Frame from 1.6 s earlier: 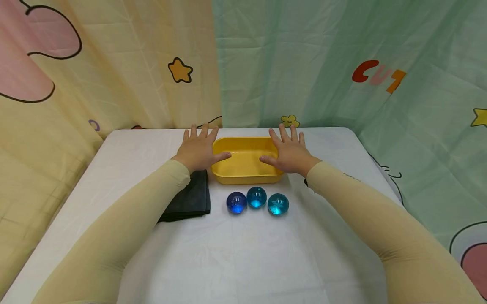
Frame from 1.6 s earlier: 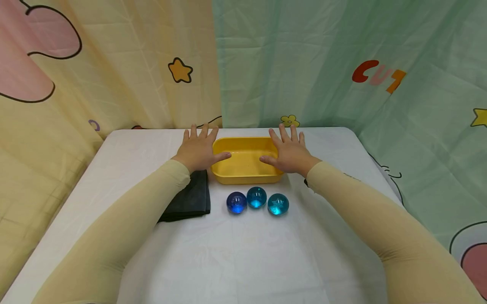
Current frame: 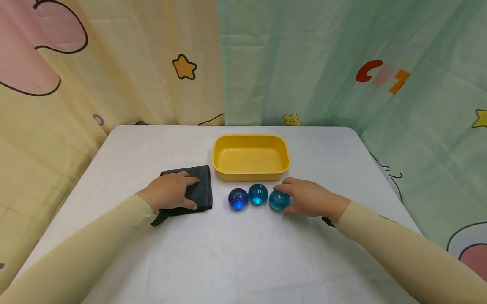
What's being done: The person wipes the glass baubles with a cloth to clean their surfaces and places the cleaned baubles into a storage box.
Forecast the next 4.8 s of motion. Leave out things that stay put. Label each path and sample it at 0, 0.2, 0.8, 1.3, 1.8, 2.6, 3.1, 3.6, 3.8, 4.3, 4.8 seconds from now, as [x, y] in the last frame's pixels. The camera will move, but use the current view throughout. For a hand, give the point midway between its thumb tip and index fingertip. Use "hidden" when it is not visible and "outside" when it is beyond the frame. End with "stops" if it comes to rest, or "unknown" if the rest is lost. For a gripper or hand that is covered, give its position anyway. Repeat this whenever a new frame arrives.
dark gray cloth: [192, 189] [193, 189] [193, 190] [193, 188] [182, 191] [229, 183] [235, 181] [232, 184] stops
teal glass bauble: [279, 200] [280, 200] [280, 200] [280, 200] [282, 200] [251, 175] [252, 172] [247, 173] [247, 173] stops

